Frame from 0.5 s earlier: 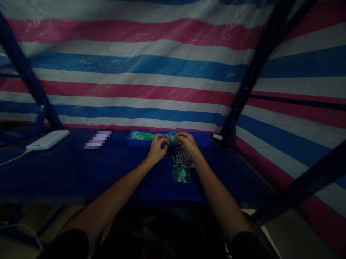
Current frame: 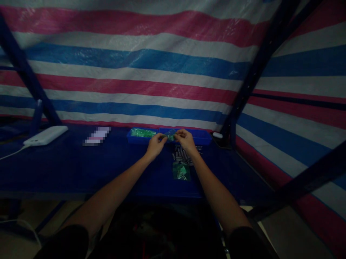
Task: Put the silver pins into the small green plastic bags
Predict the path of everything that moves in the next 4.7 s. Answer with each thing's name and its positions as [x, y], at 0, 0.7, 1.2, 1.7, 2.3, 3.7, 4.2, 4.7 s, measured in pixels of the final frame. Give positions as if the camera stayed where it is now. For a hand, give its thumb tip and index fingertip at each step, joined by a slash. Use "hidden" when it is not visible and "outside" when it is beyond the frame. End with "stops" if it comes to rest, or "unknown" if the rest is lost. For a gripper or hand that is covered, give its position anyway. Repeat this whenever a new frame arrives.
left hand: [167, 137]/[166, 138] [169, 141]/[172, 139] [161, 131]/[166, 137] [172, 143]/[173, 136] [166, 137]/[167, 136] [166, 135]/[169, 138] [165, 136]/[167, 136] [169, 139]/[167, 131]
right hand: [175, 135]/[177, 134] [175, 130]/[173, 137] [171, 139]/[165, 135] [174, 133]/[171, 139] [172, 135]/[170, 136] [171, 137]/[166, 134] [175, 133]/[170, 134] [172, 134]/[171, 136]

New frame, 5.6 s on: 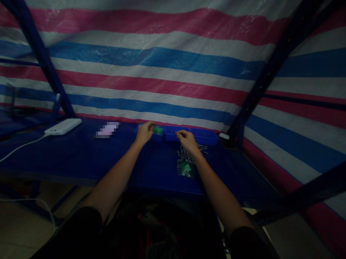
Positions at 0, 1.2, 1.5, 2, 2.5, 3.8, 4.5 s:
small green plastic bag: [185, 168] [185, 168] [185, 168] [188, 169] [174, 139] [171, 137] [174, 136]
left hand: [152, 127]/[156, 125] [156, 130]/[154, 129] [157, 131]/[155, 131] [191, 180]/[194, 165] [176, 135]/[172, 135] [169, 134]/[169, 135] [170, 137]/[172, 135]
right hand: [176, 133]/[175, 135] [174, 135]/[172, 138] [174, 135]/[172, 138] [187, 130]/[186, 133] [182, 130]/[179, 135] [175, 138]/[176, 138] [179, 128]/[179, 135]

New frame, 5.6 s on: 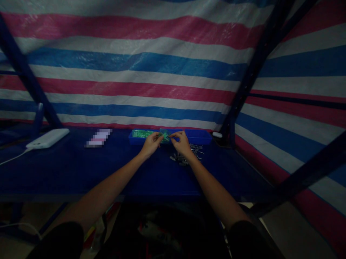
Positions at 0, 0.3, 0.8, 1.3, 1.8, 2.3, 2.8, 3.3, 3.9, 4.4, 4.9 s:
small green plastic bag: [165, 137] [168, 139] [168, 142] [167, 141] [166, 142] [165, 136] [167, 138] [166, 135] [154, 131] [141, 133] hidden
left hand: [165, 137]/[163, 137] [166, 139]/[166, 138] [166, 142]/[165, 144] [166, 141]/[165, 144] [165, 142]/[163, 145] [160, 132]/[160, 137] [165, 142]/[167, 137] [159, 141]/[161, 143] [152, 131]/[151, 129] [139, 130]/[140, 126] [144, 133]/[142, 132]
right hand: [172, 138]/[169, 138] [170, 133]/[170, 142] [167, 141]/[168, 141] [168, 142]/[166, 140] [167, 143]/[167, 142] [171, 138]/[170, 139] [170, 133]/[168, 141] [171, 137]/[168, 136] [172, 140]/[165, 135] [171, 139]/[169, 136] [177, 136]/[177, 134]

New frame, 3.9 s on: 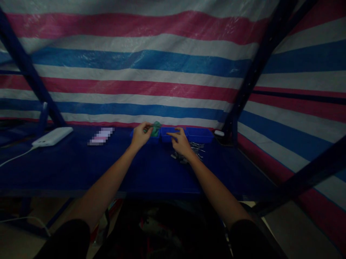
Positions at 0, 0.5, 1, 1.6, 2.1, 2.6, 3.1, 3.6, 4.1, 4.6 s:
small green plastic bag: [155, 129] [142, 131] hidden hidden hidden hidden hidden hidden hidden hidden
pile of silver pins: [187, 153] [187, 153] [187, 153] [191, 153] [188, 156] [184, 160] [183, 158] [178, 158] stops
left hand: [153, 129]/[152, 127] [140, 129]/[141, 125] [145, 132]/[144, 130] [190, 147]/[187, 143] [190, 150]/[188, 145] [182, 151]/[182, 150] [174, 151]/[178, 150] [163, 149]/[167, 146] [164, 148]/[165, 149] [164, 147]/[164, 148]
right hand: [173, 138]/[166, 133] [172, 137]/[170, 134] [178, 134]/[178, 133] [199, 141]/[200, 141] [187, 141]/[187, 143] [181, 141]/[181, 146] [189, 137]/[189, 141] [179, 141]/[179, 148] [179, 129]/[178, 134] [170, 139]/[170, 141]

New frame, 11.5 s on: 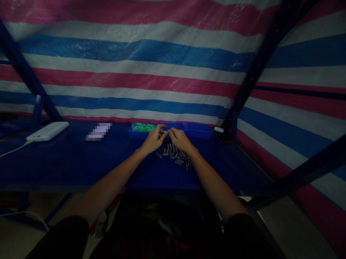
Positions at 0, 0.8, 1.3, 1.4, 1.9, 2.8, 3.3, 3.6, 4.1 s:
silver pin: [165, 132] [166, 131] [165, 132] [166, 133] [167, 132] [174, 128] [183, 128] [183, 128] hidden
left hand: [166, 133]/[166, 129] [165, 132]/[166, 132] [164, 132]/[163, 138] [164, 131]/[162, 139] [166, 133]/[166, 131] [169, 143]/[165, 148] [167, 150]/[167, 150] [168, 150]/[166, 149] [159, 148]/[164, 146]
right hand: [168, 131]/[168, 137] [168, 132]/[168, 136] [166, 135]/[166, 131] [166, 136]/[165, 132] [169, 131]/[169, 138] [176, 128]/[175, 132] [185, 127]/[183, 131] stops

